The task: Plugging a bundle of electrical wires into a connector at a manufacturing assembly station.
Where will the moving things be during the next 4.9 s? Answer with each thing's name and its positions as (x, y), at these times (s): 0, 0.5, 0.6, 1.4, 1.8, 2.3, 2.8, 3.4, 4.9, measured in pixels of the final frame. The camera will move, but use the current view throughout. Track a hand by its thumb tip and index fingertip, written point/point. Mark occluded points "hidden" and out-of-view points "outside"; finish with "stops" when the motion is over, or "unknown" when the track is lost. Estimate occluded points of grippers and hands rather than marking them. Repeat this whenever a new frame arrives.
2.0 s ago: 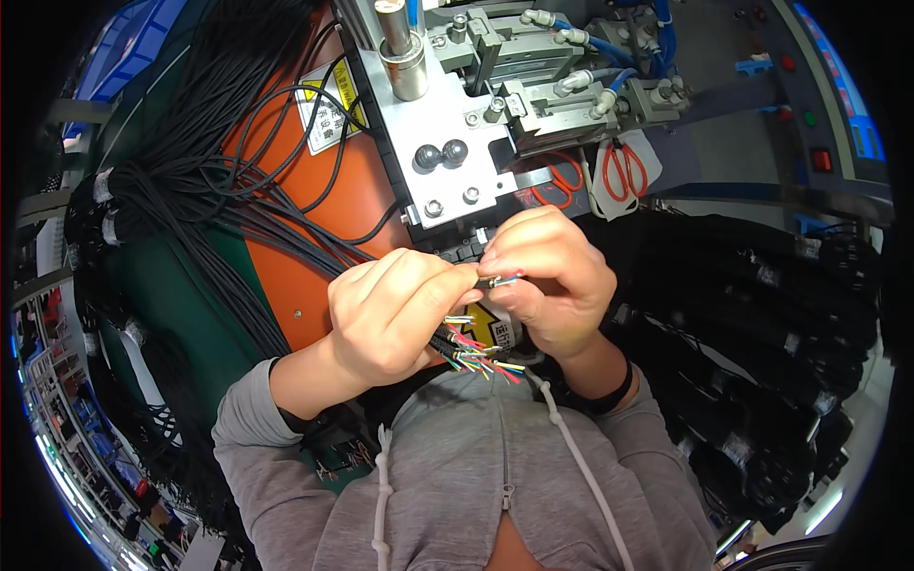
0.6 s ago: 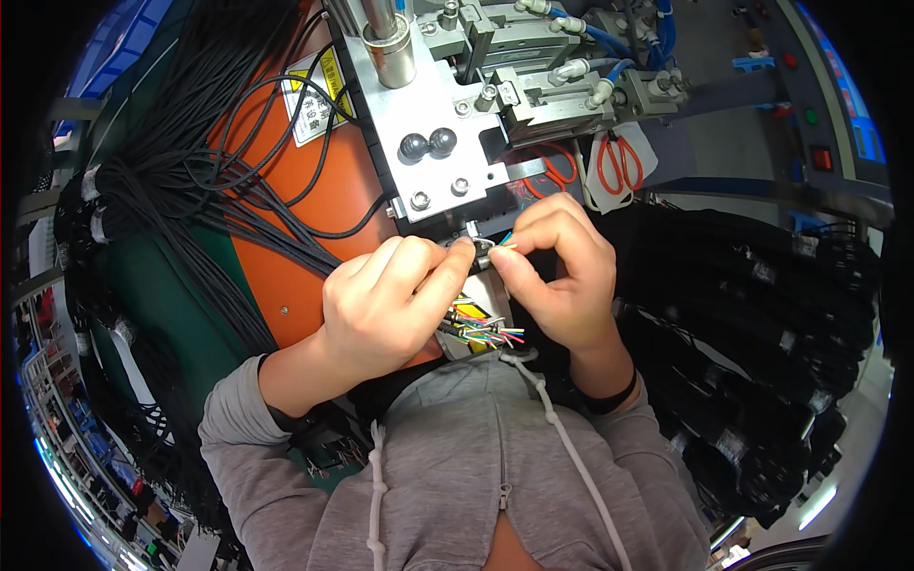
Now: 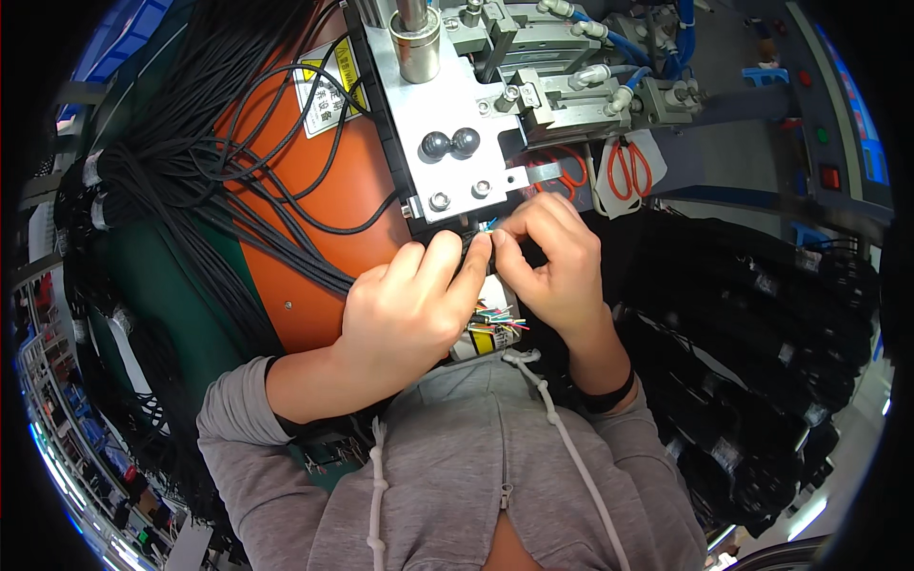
bundle of black cables with colored wire ends: (308, 263) (306, 249) (305, 249) (297, 243) (301, 239) (301, 236) (305, 244) stops
left hand: (445, 278)/(481, 236) (444, 262)/(467, 231) (439, 268)/(456, 239) (460, 268)/(463, 238) (468, 265)/(459, 242) (470, 268)/(458, 250) (452, 260)/(455, 250) (453, 272)/(476, 241) (468, 271)/(473, 239)
right hand: (502, 229)/(509, 231) (488, 221)/(500, 224) (491, 218)/(503, 221) (483, 281)/(523, 243) (486, 270)/(519, 225) (495, 284)/(505, 232) (495, 245)/(508, 238) (502, 226)/(509, 227) (485, 277)/(515, 243)

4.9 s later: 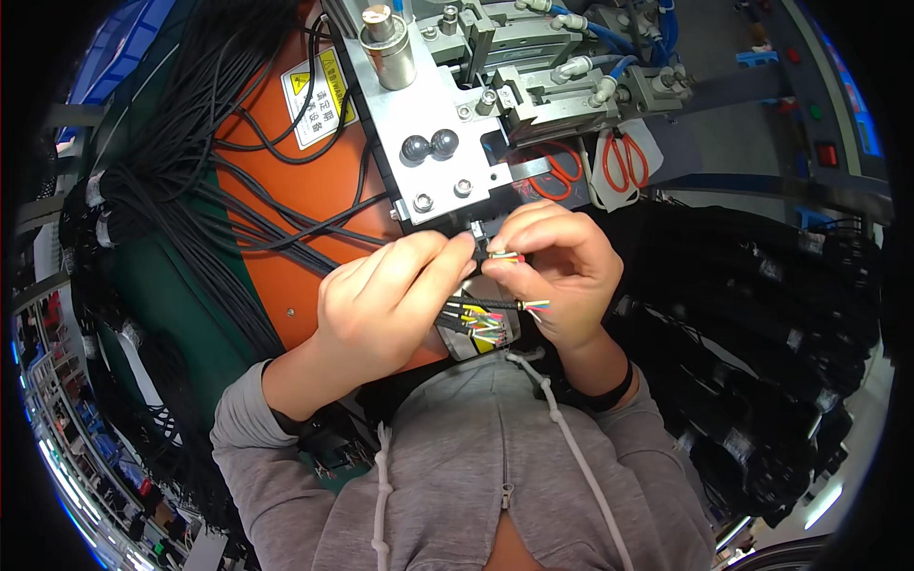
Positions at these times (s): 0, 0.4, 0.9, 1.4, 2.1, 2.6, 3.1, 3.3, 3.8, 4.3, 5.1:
bundle of black cables with colored wire ends: (306, 256) (302, 254) (306, 259) (309, 269) (301, 251) (290, 250) (301, 252) (298, 265) (305, 275) (304, 272) (294, 270)
left hand: (462, 271)/(464, 239) (456, 268)/(458, 250) (444, 278)/(469, 247) (444, 279)/(477, 235) (427, 273)/(435, 248) (473, 295)/(476, 260) (465, 281)/(461, 259) (448, 275)/(454, 252) (444, 286)/(479, 244) (444, 271)/(468, 235) (420, 272)/(427, 243)
right hand: (477, 276)/(504, 241) (468, 264)/(486, 242) (496, 260)/(510, 252) (495, 231)/(504, 233) (489, 225)/(499, 219) (498, 294)/(529, 260) (483, 261)/(500, 250) (495, 250)/(510, 247) (494, 227)/(506, 230) (491, 225)/(496, 227) (474, 268)/(479, 256)

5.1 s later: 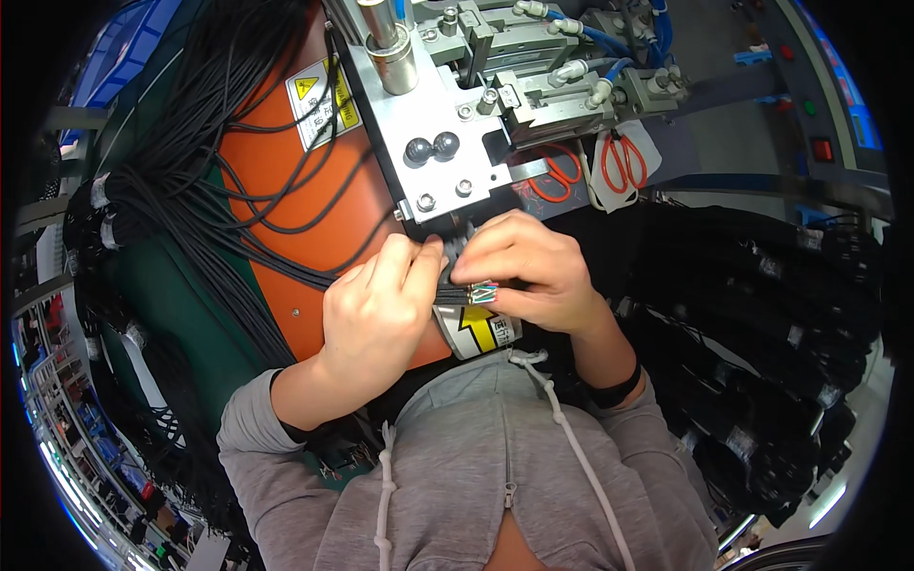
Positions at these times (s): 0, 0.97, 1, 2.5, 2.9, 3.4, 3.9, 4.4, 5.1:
bundle of black cables with colored wire ends: (300, 271) (299, 256) (299, 256) (306, 264) (306, 258) (302, 254) (305, 249) stops
left hand: (423, 273)/(430, 245) (459, 273)/(461, 254) (460, 273)/(462, 253) (443, 280)/(474, 233) (448, 263)/(465, 235) (450, 275)/(454, 250) (458, 268)/(457, 248) (447, 283)/(472, 247) (456, 293)/(490, 263)
right hand: (476, 269)/(481, 257) (483, 278)/(505, 250) (486, 272)/(508, 245) (497, 226)/(502, 228) (487, 223)/(498, 222) (481, 269)/(483, 256) (469, 262)/(483, 240) (501, 258)/(512, 250) (506, 262)/(514, 259)

